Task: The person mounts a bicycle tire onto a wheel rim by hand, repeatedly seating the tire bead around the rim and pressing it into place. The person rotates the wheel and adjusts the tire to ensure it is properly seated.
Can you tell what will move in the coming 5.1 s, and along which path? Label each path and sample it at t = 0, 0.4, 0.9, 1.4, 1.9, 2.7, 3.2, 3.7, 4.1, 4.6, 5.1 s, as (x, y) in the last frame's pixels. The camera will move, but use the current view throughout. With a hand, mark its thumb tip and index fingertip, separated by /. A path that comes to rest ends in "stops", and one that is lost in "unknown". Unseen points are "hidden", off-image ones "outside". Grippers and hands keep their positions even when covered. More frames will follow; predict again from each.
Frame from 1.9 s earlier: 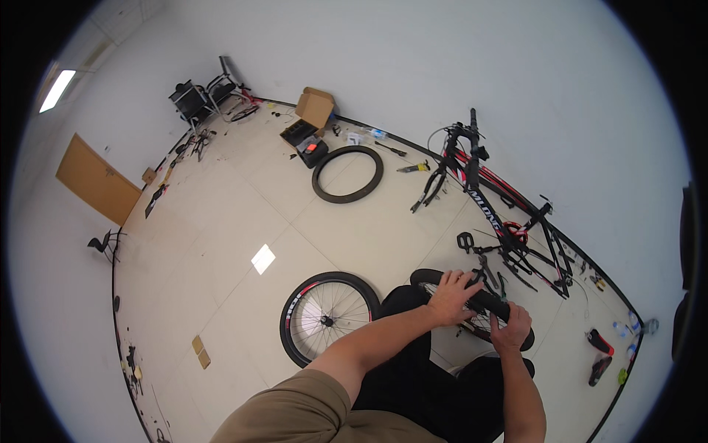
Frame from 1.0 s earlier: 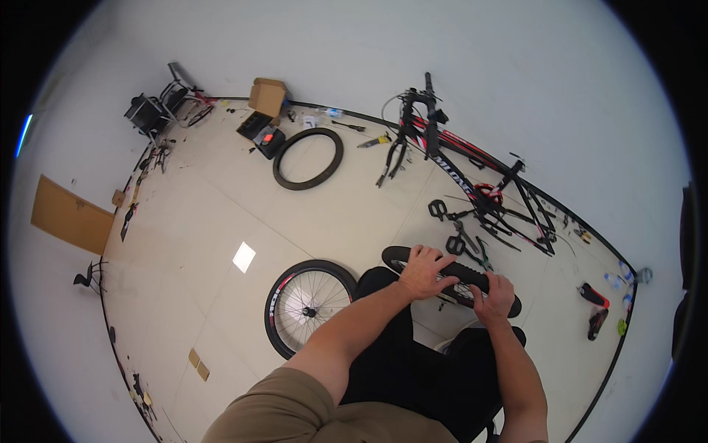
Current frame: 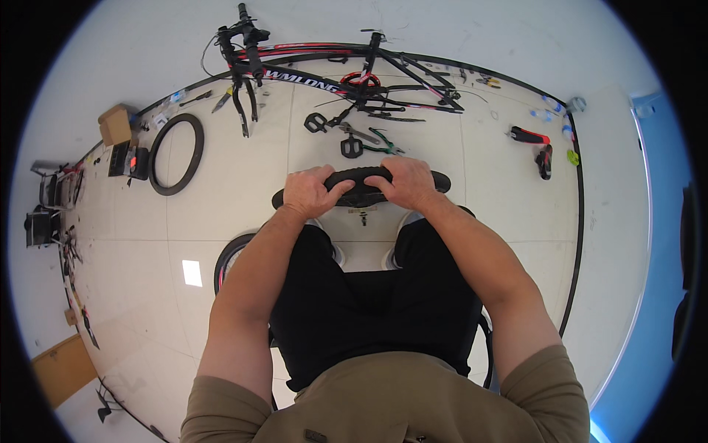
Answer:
bicycle wheel with black tire: (362, 188) (354, 191) (352, 194) (346, 195) (338, 189) (344, 188) (345, 191) (347, 187) (348, 185) (356, 182) (358, 188)
left hand: (353, 185)/(330, 182) (356, 187)/(333, 183) (360, 181)/(345, 166) (341, 168)/(333, 183) (325, 159)/(320, 174) (337, 170)/(326, 184) (322, 162)/(316, 179) (321, 158)/(315, 174) (321, 159)/(313, 174) (330, 153)/(322, 168) (319, 169)/(314, 182)
right hand: (368, 181)/(389, 176) (373, 182)/(393, 177) (372, 184)/(386, 176) (358, 193)/(366, 172) (386, 182)/(392, 164) (356, 196)/(358, 168) (351, 186)/(368, 179) (350, 180)/(370, 174) (351, 176)/(372, 170) (363, 174)/(382, 168) (353, 197)/(371, 182)

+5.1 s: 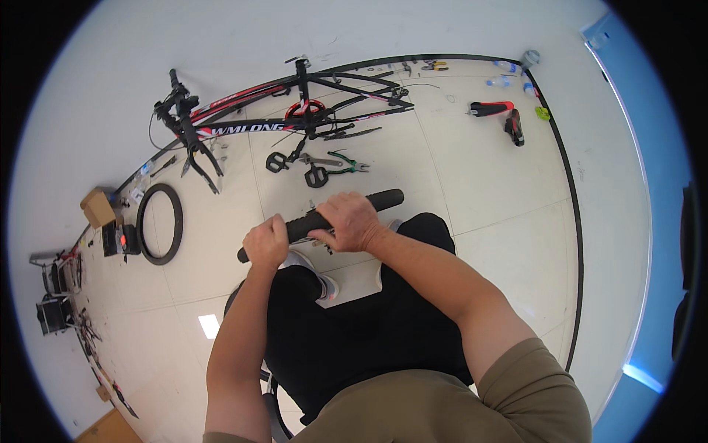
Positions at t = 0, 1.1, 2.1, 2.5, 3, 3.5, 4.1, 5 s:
bicycle wheel with black tire: (319, 224) (312, 231) (318, 226) (325, 216) (341, 215) (359, 203) (346, 224) (340, 209)
left hand: (278, 216)/(279, 228) (293, 217)/(293, 229) (283, 219)/(282, 233) (297, 200)/(294, 215) (386, 191)/(380, 170) (360, 237)/(346, 215) (368, 240)/(354, 229) (355, 220)/(352, 208)
right hand: (314, 235)/(327, 215) (322, 235)/(335, 215) (312, 238)/(329, 220) (333, 199)/(348, 176) (400, 171)/(429, 174) (365, 180)/(390, 160) (357, 205)/(362, 205) (353, 170)/(356, 171)

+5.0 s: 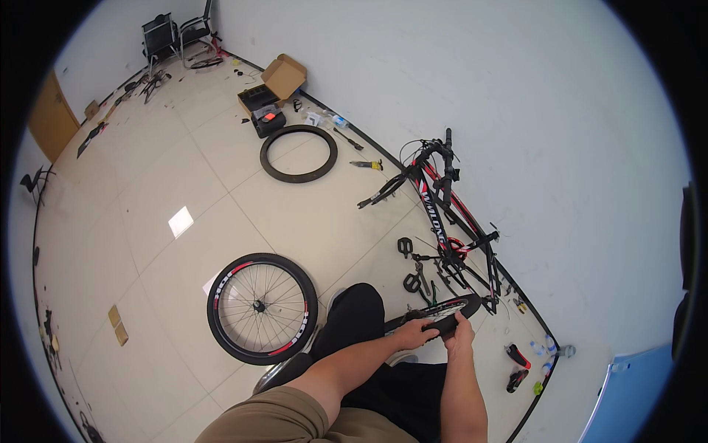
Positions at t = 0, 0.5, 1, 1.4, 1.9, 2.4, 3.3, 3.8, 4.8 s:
left hand: (437, 333)/(435, 326) (433, 333)/(429, 323) (434, 332)/(432, 323) (434, 327)/(428, 310) (447, 337)/(432, 328) (445, 342)/(429, 332) (422, 337)/(420, 325) (420, 335)/(417, 320) (408, 318)/(405, 309)
right hand: (458, 311)/(455, 313) (452, 310)/(453, 311) (452, 310)/(453, 311) (448, 306)/(449, 307) (453, 314)/(453, 317) (449, 319)/(449, 323) (445, 313)/(442, 317) (448, 376)/(442, 370) (465, 384)/(465, 378)

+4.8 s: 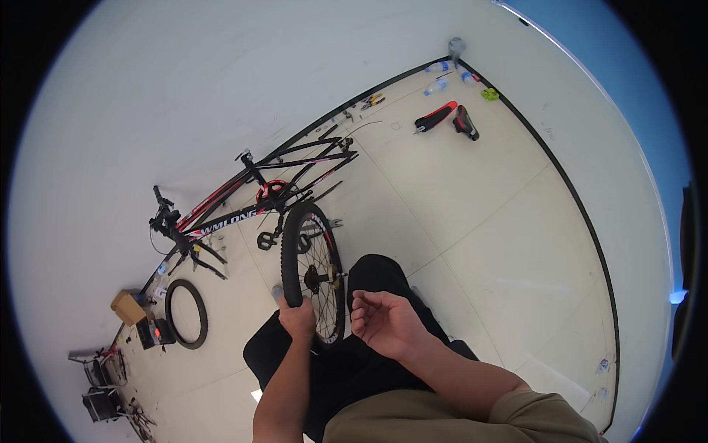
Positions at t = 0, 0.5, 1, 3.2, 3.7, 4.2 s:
right hand: (369, 293)/(359, 294) (397, 265)/(390, 263) (398, 260)/(391, 259) (401, 259)/(392, 257) (402, 258)/(393, 258) (409, 256)/(399, 256)

